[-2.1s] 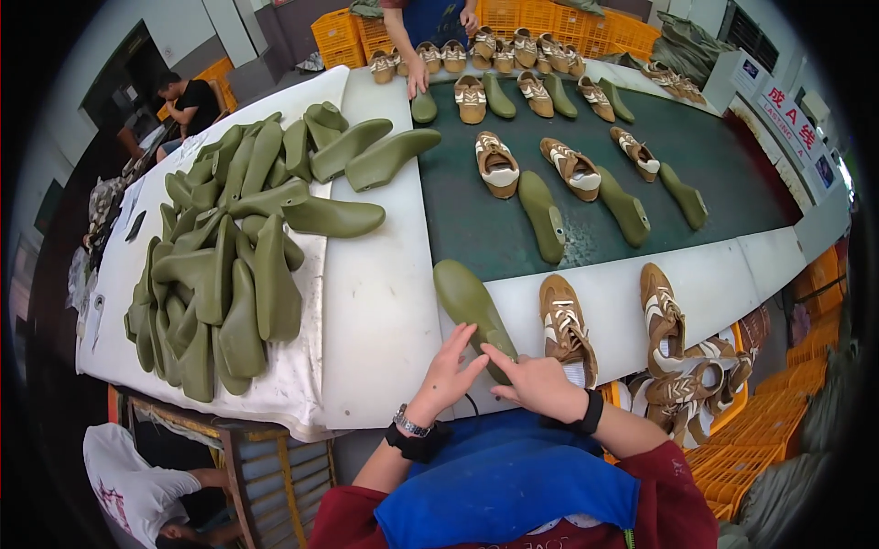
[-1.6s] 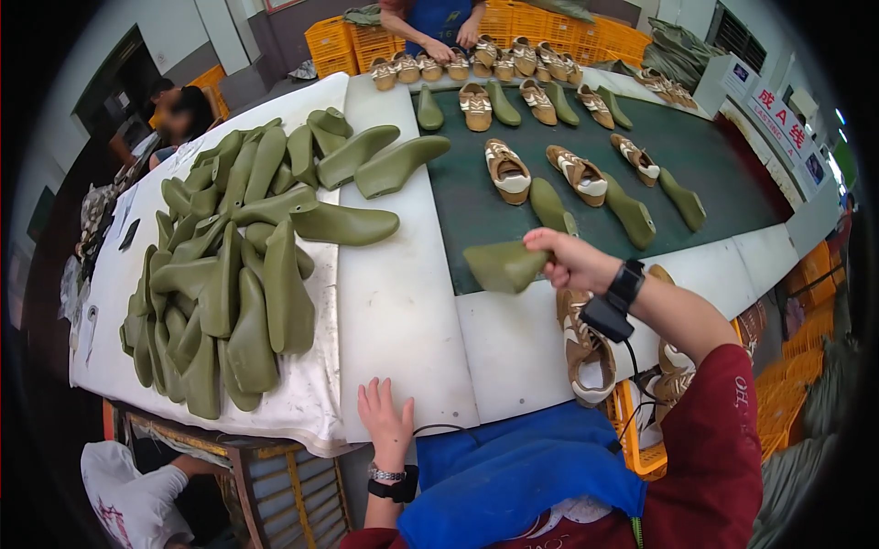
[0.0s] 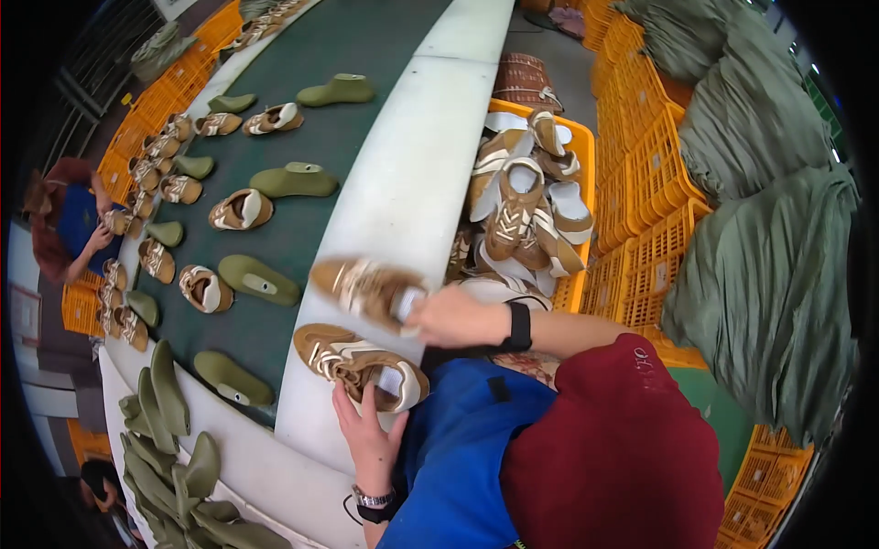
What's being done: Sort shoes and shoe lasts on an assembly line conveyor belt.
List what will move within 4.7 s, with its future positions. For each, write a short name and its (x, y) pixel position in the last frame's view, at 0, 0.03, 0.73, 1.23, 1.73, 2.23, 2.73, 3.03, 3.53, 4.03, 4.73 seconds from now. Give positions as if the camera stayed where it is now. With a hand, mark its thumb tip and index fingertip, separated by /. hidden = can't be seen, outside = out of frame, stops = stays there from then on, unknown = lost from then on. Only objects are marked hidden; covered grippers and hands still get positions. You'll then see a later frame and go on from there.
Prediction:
tan sneaker with white stripes: (371, 292) (364, 313) (326, 346) stops
tan sneaker with white stripes: (514, 209) (514, 209) (492, 171) (353, 284) stops
tan sneaker with white stripes: hidden hidden hidden hidden (533, 227) (529, 207) (382, 244) (390, 244) (390, 244) (390, 244) (360, 231)
tan sneaker with white stripes: (547, 135) (547, 135) (547, 135) (547, 135) (547, 135) (547, 135) (547, 135) (537, 132) (540, 104) (380, 193) (376, 186)
left hand: (402, 418)/(369, 389) (404, 413)/(373, 384) (381, 425)/(351, 406) (377, 421)/(348, 405) (373, 425)/(345, 405) (371, 426)/(346, 409) (368, 433)/(343, 415) (365, 440)/(343, 421) stops
right hand: (424, 330)/(414, 321) (420, 347)/(407, 338) (535, 177)/(549, 171) (468, 227)/(472, 218) (537, 259)/(556, 216) (570, 227)/(562, 214) (421, 217)/(407, 213) (534, 146)/(553, 136) (571, 66)/(568, 64) (410, 193)/(395, 171) (418, 253)/(404, 233)

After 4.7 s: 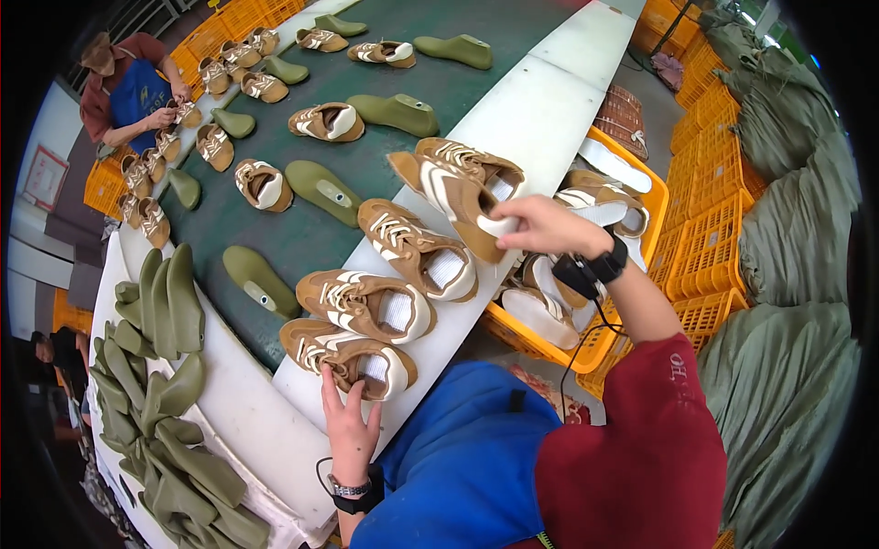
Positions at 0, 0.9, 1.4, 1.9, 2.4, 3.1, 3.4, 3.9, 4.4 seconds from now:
tan sneaker with white stripes: (365, 305) (365, 305) (365, 305) (365, 305) (365, 305) (365, 305) (365, 305) (377, 274) (366, 268)
tan sneaker with white stripes: (450, 202) (461, 219) stops
tan sneaker with white stripes: hidden (579, 217) (636, 129) (518, 140) stops
tan sneaker with white stripes: (571, 263) (571, 263) (571, 263) (571, 263) (592, 263) (275, 430) (277, 371) (346, 365) (346, 365)
left hand: (375, 406)/(361, 386) (374, 422)/(361, 396) (374, 421)/(361, 393) (376, 422)/(363, 393) (379, 414)/(365, 386) (277, 466)/(266, 425) (241, 398)/(261, 359) (213, 319)/(180, 304) (208, 317)/(167, 301)
right hand: (501, 246)/(493, 221) (608, 220)/(605, 198) (650, 161)/(664, 158) (584, 172)/(584, 172) (594, 260)/(605, 262) (342, 477)/(322, 460) (380, 410)/(356, 394) (436, 333)/(438, 309) (441, 334)/(437, 307)

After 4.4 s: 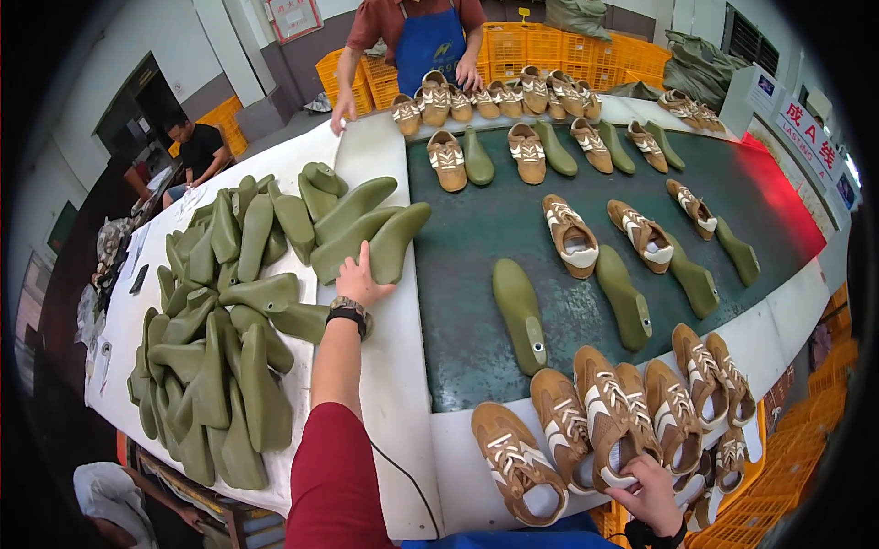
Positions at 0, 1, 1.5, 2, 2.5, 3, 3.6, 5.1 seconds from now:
tan sneaker with white stripes: (607, 414) (606, 420) (584, 395) (480, 257) (490, 268) stops
green plastic shoe last: (302, 323) (362, 336) (378, 438) (389, 456) (392, 456) (400, 447) (406, 429) (446, 398)
green plastic shoe last: hidden hidden (270, 481) (270, 481) (270, 481) (270, 481) (293, 452) (368, 446)
left hand: (389, 292)/(363, 241) (341, 351)/(325, 335) (382, 454)/(367, 421) (398, 492)/(384, 463) (396, 485)/(382, 457) (415, 488)/(392, 454) (264, 440)/(249, 402) (364, 425)/(350, 433)
right hand: (607, 495)/(623, 477) (604, 483)/(621, 466) (597, 453)/(613, 422) (486, 273)/(482, 257) (529, 331)/(506, 318) outside/(532, 543) (411, 493)/(399, 461) (396, 504)/(386, 463)

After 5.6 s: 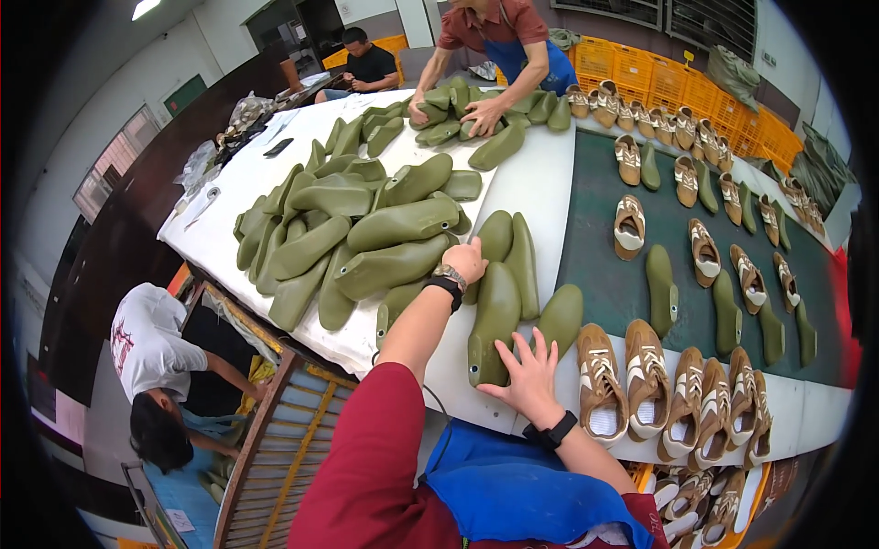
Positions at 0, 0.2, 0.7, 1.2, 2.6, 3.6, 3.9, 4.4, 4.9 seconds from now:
green plastic shoe last: (489, 244) (473, 257) (447, 301) (453, 333) stops
green plastic shoe last: (523, 266) (523, 266) (523, 266) (523, 266) (535, 281) (527, 284) stops
left hand: (485, 263)/(473, 247) (471, 248)/(461, 238) (442, 337)/(431, 308) (506, 278)/(506, 249) (521, 305)/(519, 275) (482, 350)/(487, 340) (495, 351)/(497, 344) (500, 355)/(500, 350) (515, 366)/(512, 353)
right hand: (483, 389)/(500, 345) (483, 388)/(500, 346) (490, 378)/(501, 348) (500, 374)/(505, 357) (514, 367)/(517, 363) (504, 367)/(506, 361) (501, 366)/(504, 360) (529, 367)/(537, 351) (545, 373)/(554, 346)

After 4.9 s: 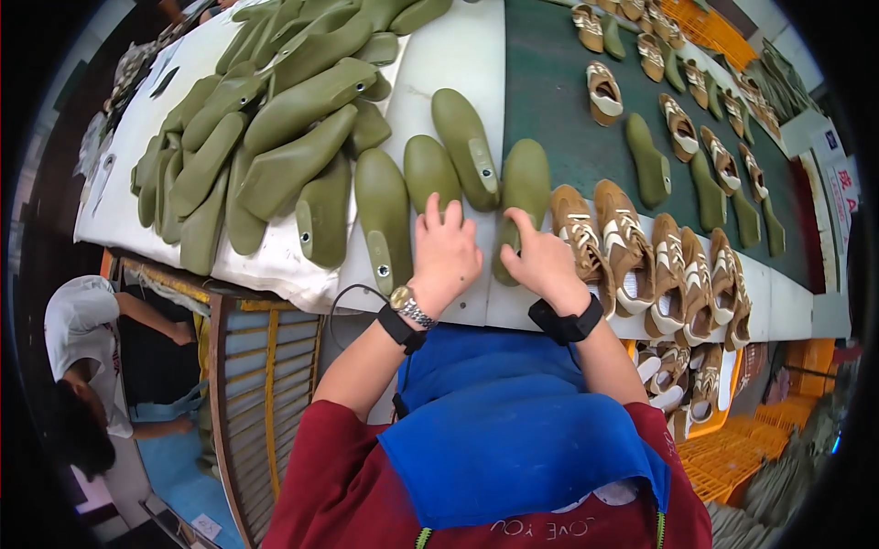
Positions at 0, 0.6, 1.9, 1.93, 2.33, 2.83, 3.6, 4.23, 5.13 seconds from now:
tan sneaker with white stripes: (625, 246) (625, 246) (625, 246) (625, 246) (625, 246) (625, 246) (611, 206) (527, 202) (527, 93)
green plastic shoe last: (523, 203) (525, 201) (552, 128) (551, 128) (544, 123) (579, 137) stops
left hand: (471, 245)/(465, 230) (465, 268)/(470, 236) (475, 245)/(471, 228) (474, 245)/(471, 228) (469, 246)/(465, 228) (466, 241)/(463, 225) (478, 241)/(476, 211) (504, 222)/(512, 211) (499, 315)/(500, 294)
right hand: (508, 249)/(513, 216) (511, 246)/(514, 215) (553, 148)/(546, 136) (553, 147)/(546, 135) (539, 144)/(535, 136) (621, 237)/(612, 228) (601, 295)/(609, 280) (541, 316)/(554, 291) (529, 92)/(531, 88)

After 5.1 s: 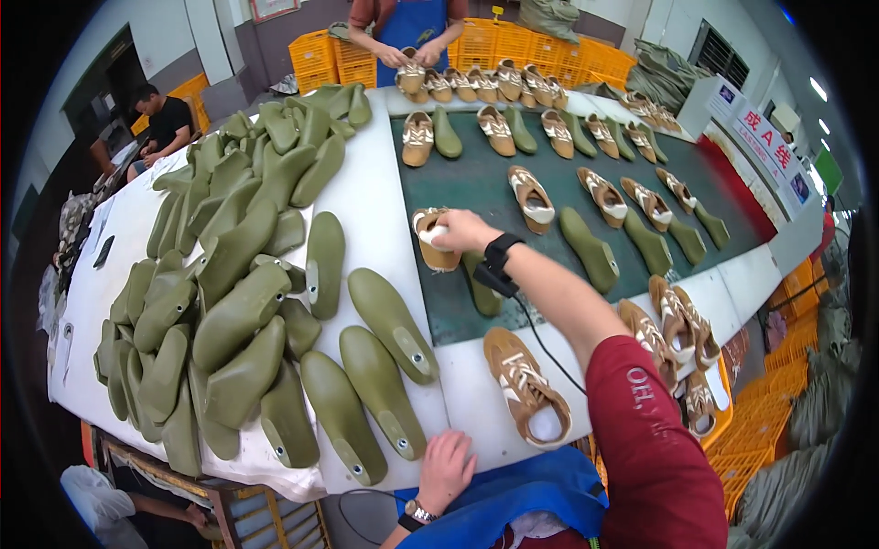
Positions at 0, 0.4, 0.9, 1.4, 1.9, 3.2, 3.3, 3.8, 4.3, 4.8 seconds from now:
tan sneaker with white stripes: (435, 237) (450, 206) stops
tan sneaker with white stripes: (646, 340) (633, 351) (618, 364) (658, 374) (524, 392) (540, 393) (532, 400) (527, 407) (545, 398) (553, 385)
left hand: (472, 457)/(467, 441) (470, 463)/(469, 446) (429, 432)/(431, 415) (518, 414)/(516, 374) (499, 396)/(513, 383) (524, 413)/(528, 390) (530, 422)/(534, 399) (523, 421)/(519, 418) (509, 424)/(505, 399) (488, 403)/(487, 386)
right hand: (436, 243)/(437, 235) (487, 268)/(471, 255) (604, 406)/(601, 398) (616, 428)/(621, 415) (585, 446)/(587, 417) (545, 421)/(549, 395) (541, 425)/(545, 400) (538, 429)/(538, 415) (545, 418)/(543, 402) (528, 472)/(531, 443)

